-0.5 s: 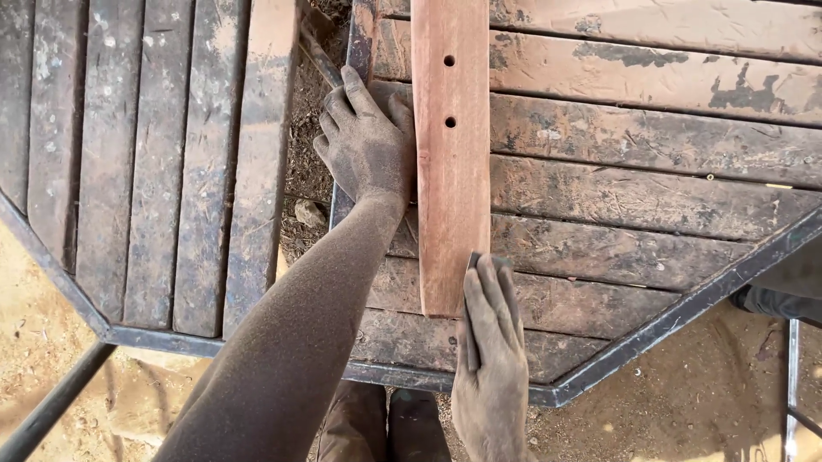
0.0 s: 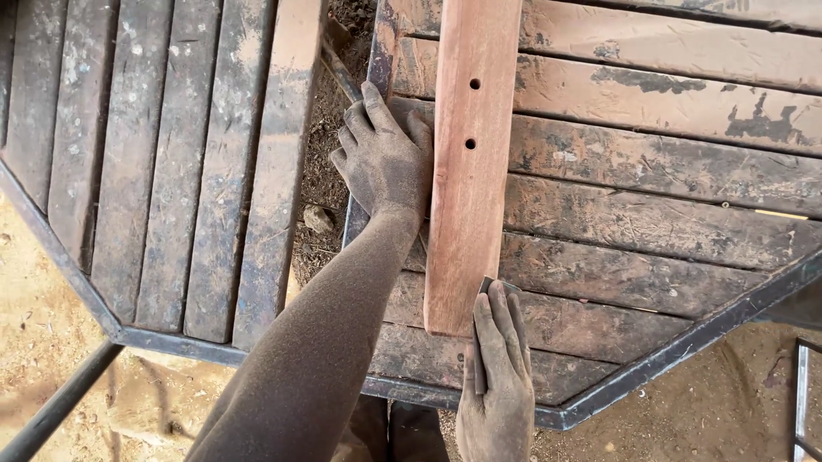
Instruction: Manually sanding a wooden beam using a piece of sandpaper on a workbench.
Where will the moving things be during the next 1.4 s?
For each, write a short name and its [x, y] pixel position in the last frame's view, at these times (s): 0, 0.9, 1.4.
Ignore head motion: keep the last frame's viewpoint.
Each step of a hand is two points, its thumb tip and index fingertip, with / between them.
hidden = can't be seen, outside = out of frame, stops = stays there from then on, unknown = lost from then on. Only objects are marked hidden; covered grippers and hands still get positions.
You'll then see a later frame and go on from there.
dark gray sandpaper piece: [492, 329] [493, 296] [488, 272]
right hand: [471, 343]/[481, 298] [467, 313]/[482, 265] [442, 284]/[460, 238]

